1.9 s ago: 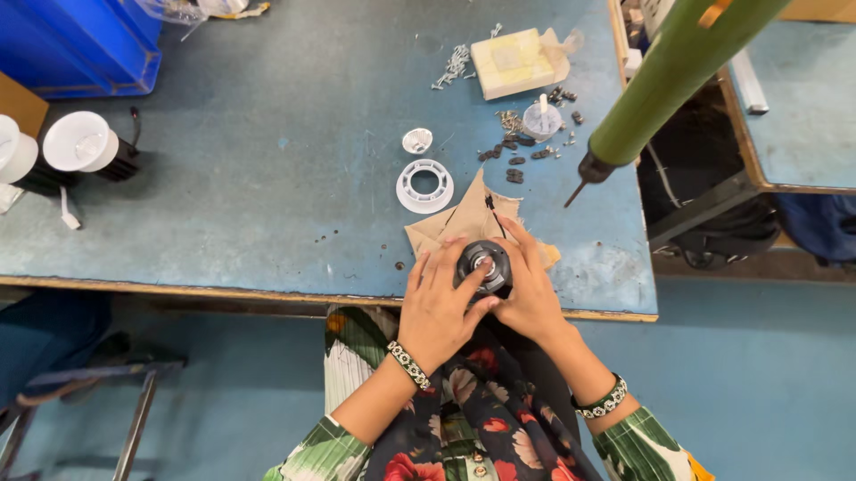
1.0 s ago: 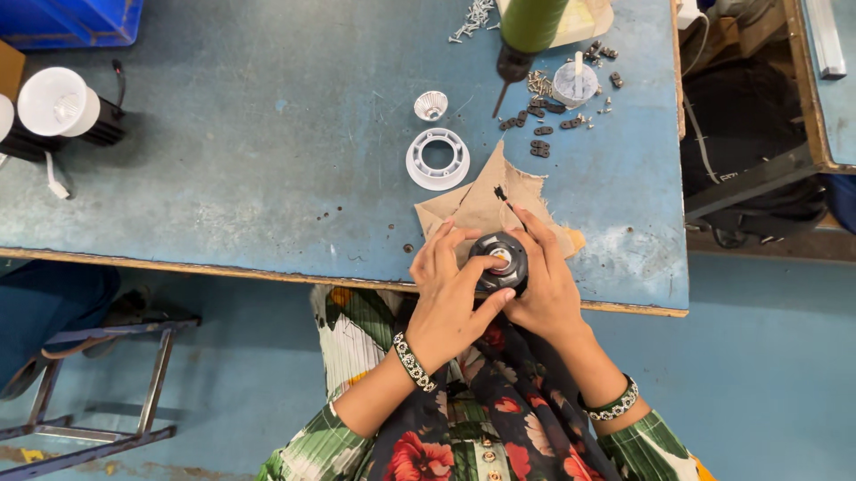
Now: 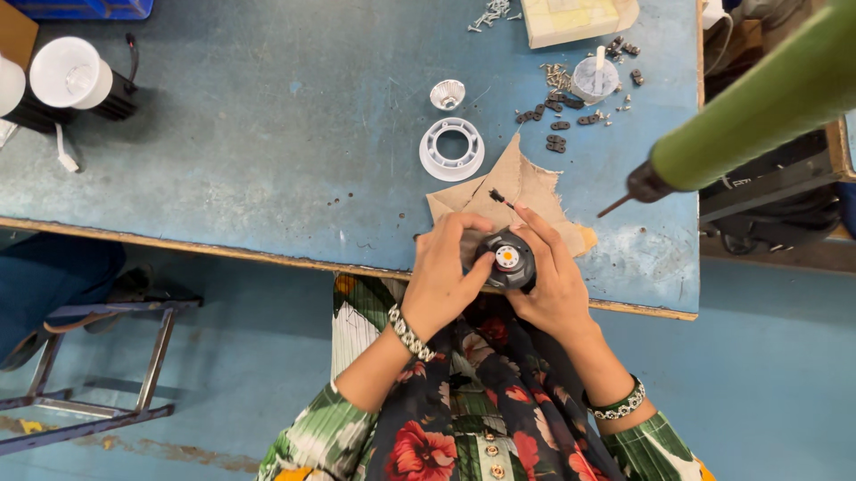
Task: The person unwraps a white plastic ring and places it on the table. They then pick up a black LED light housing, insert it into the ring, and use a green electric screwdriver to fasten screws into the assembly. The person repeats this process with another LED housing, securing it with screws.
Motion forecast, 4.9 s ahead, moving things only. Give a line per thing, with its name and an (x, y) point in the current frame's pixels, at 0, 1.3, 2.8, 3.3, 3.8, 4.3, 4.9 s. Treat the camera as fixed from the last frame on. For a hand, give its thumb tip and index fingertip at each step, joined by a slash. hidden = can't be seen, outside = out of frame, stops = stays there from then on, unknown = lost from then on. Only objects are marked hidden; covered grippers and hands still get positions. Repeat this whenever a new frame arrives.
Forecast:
left hand: (490, 259)/(482, 228) (502, 263)/(486, 230) (497, 265)/(487, 232) (512, 260)/(486, 233) (509, 260)/(490, 232) (495, 257)/(491, 226) (504, 260)/(492, 228)

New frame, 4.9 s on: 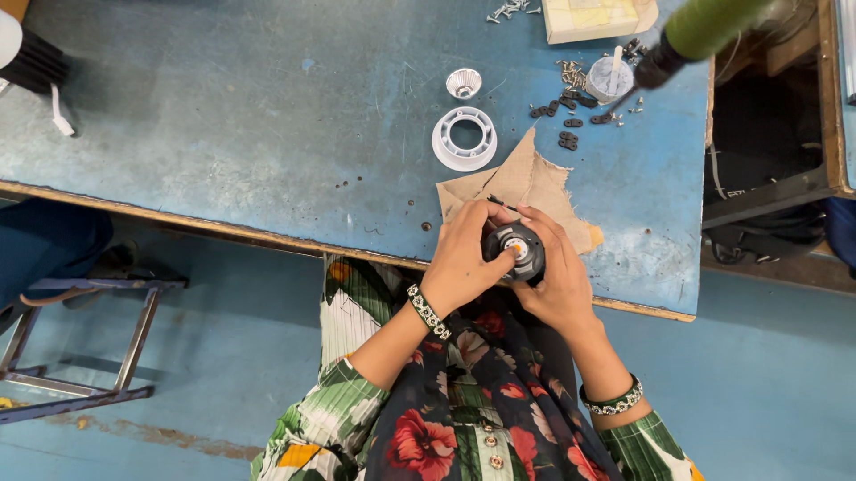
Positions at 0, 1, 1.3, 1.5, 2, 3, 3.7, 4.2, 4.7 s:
left hand: (514, 252)/(503, 219) (512, 242)/(502, 214) (447, 247)/(450, 243) (434, 299)/(434, 302) (424, 272)/(420, 251) (430, 274)/(423, 253) (430, 283)/(426, 263) (441, 297)/(438, 282) (460, 307)/(459, 293)

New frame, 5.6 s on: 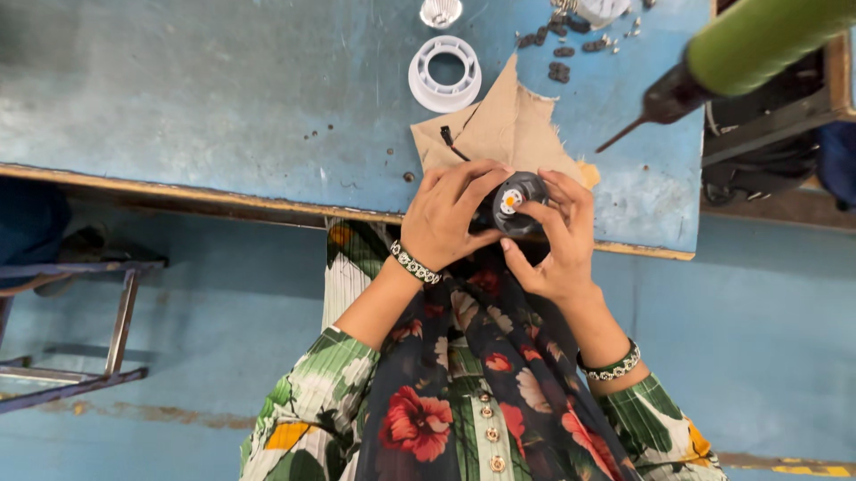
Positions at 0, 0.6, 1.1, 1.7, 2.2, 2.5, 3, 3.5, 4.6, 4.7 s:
right hand: (505, 238)/(520, 207) (501, 237)/(515, 205) (504, 238)/(515, 205) (531, 216)/(550, 209) (495, 237)/(517, 205) (493, 240)/(512, 206) (496, 236)/(512, 204) (518, 222)/(538, 209) (515, 200)/(525, 191) (515, 200)/(525, 191)

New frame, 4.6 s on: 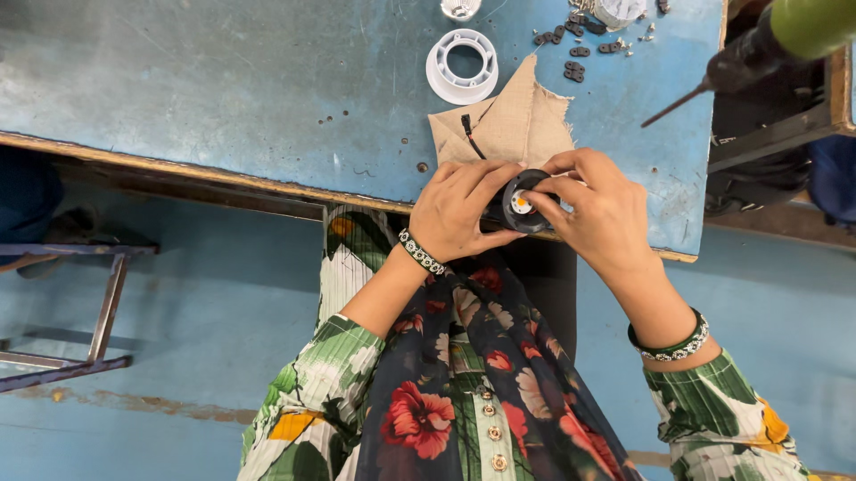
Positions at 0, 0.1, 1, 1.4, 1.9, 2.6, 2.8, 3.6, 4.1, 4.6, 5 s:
black LED light housing: (522, 203) (521, 203) (524, 203) (522, 206) (525, 214) (528, 215) (528, 215) (543, 226) (563, 219) stops
left hand: (520, 234)/(515, 166) (520, 233)/(516, 166) (521, 235)/(516, 166) (520, 235)/(515, 169) (511, 237)/(520, 178) (516, 244)/(523, 180) (517, 241)/(522, 180) (532, 253)/(536, 193) (546, 255)/(550, 191) stops
right hand: (531, 197)/(541, 188) (531, 197)/(541, 188) (533, 195)/(541, 185) (536, 202)/(542, 189) (521, 259)/(532, 211) (519, 256)/(533, 219) (539, 234)/(556, 213) (540, 255)/(543, 226) (561, 237)/(570, 205) (565, 230)/(575, 211) (572, 231)/(576, 210)

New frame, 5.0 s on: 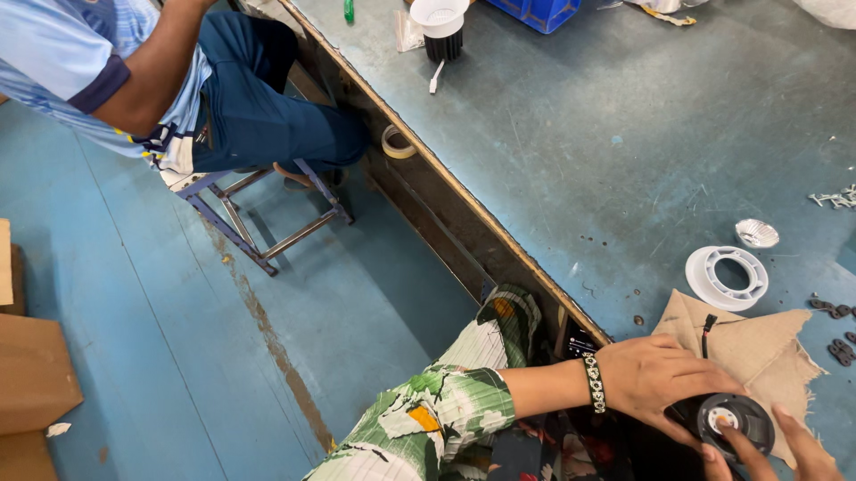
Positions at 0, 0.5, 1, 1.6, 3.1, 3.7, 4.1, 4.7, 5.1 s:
black LED light housing: (724, 425) (721, 423) (719, 422) (717, 422) (687, 399) stops
left hand: (703, 451)/(732, 393) (693, 448)/(733, 389) (692, 446)/(731, 387) (691, 447)/(735, 390) (666, 424)/(702, 365) (668, 425)/(702, 363) (668, 427)/(703, 364) (675, 427)/(704, 363) (678, 427)/(703, 364)
right hand: (719, 443)/(736, 426) (699, 441)/(730, 423) (696, 443)/(728, 416) (694, 441)/(728, 420) (666, 423)/(695, 405) (671, 424)/(694, 404) (671, 425)/(692, 403) (668, 424)/(693, 410) (668, 422)/(697, 401)

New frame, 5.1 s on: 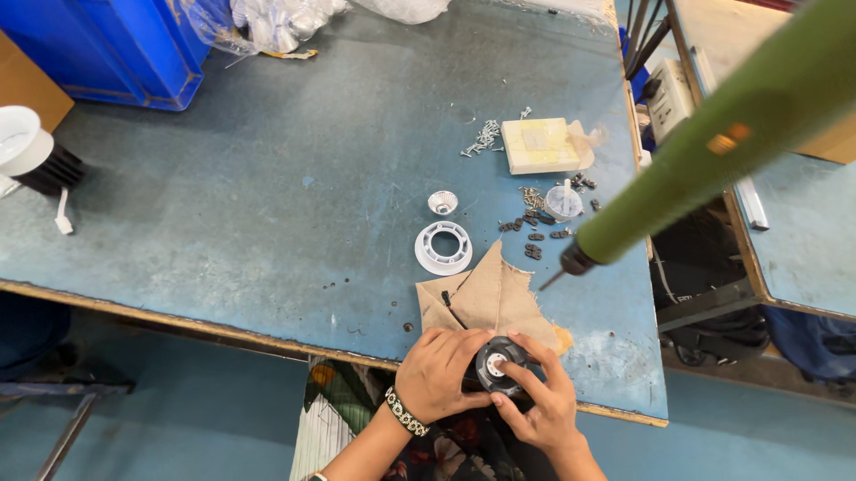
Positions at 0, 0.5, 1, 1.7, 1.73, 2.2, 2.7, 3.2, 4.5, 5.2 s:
right hand: (494, 393)/(502, 363) (495, 389)/(501, 361) (494, 393)/(502, 366) (499, 398)/(517, 368) (499, 398)/(516, 368) (492, 398)/(498, 362) (492, 393)/(504, 369) (493, 391)/(503, 363) (490, 391)/(516, 363) (490, 391)/(526, 368)

